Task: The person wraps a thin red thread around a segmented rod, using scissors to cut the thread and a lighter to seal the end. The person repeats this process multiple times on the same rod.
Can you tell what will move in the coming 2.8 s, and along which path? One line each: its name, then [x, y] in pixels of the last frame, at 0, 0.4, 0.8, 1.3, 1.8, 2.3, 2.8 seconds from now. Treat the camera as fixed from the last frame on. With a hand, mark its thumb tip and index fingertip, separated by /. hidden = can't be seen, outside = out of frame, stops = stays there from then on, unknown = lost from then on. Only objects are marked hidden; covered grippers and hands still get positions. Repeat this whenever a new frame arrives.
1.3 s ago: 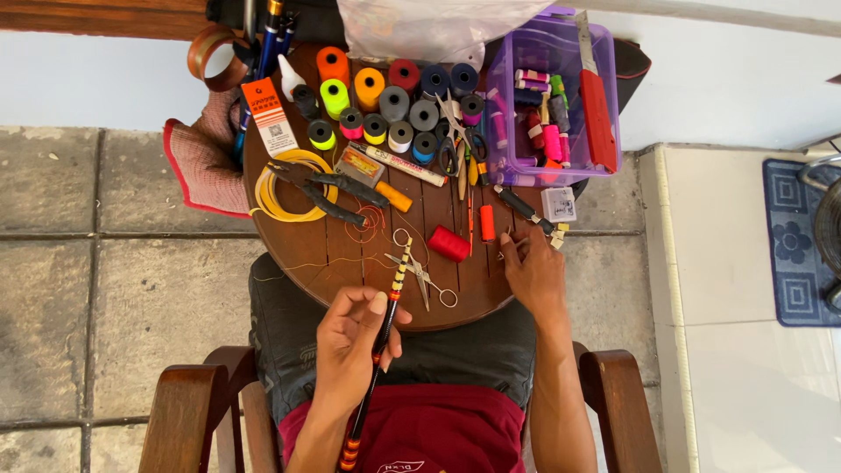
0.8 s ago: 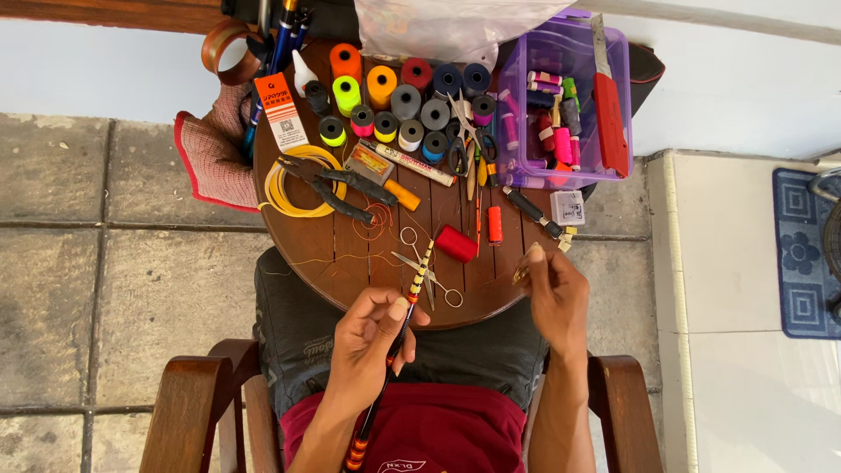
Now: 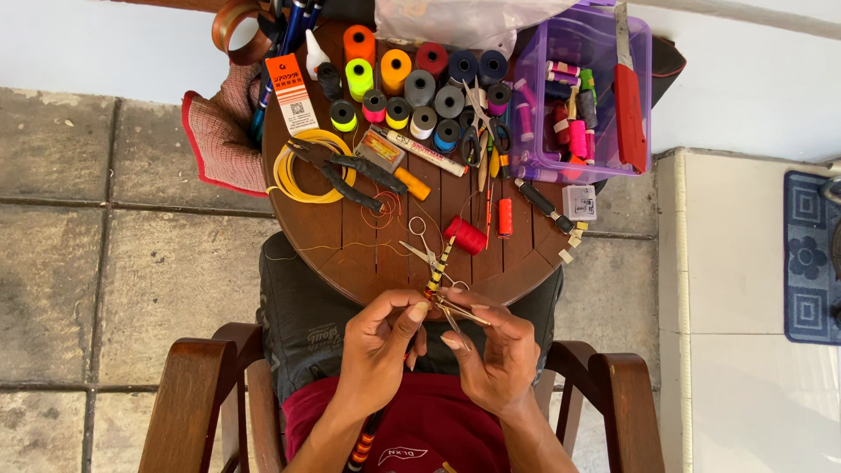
black segmented rod with orange and yellow bands: [401, 349] [403, 347] [400, 332] stops
small metal nail clipper: [452, 311] [456, 312] [468, 293] [459, 300] stops
left hand: [420, 308]/[429, 310] [424, 306]/[432, 306] [432, 298]/[440, 283] [431, 302]/[429, 265] [425, 310]/[433, 286] stops
right hand: [450, 338]/[476, 315] [452, 331]/[477, 317] [462, 311]/[487, 296] [455, 323]/[481, 303] [451, 331]/[481, 313] [452, 327]/[478, 315] [450, 317]/[475, 306]

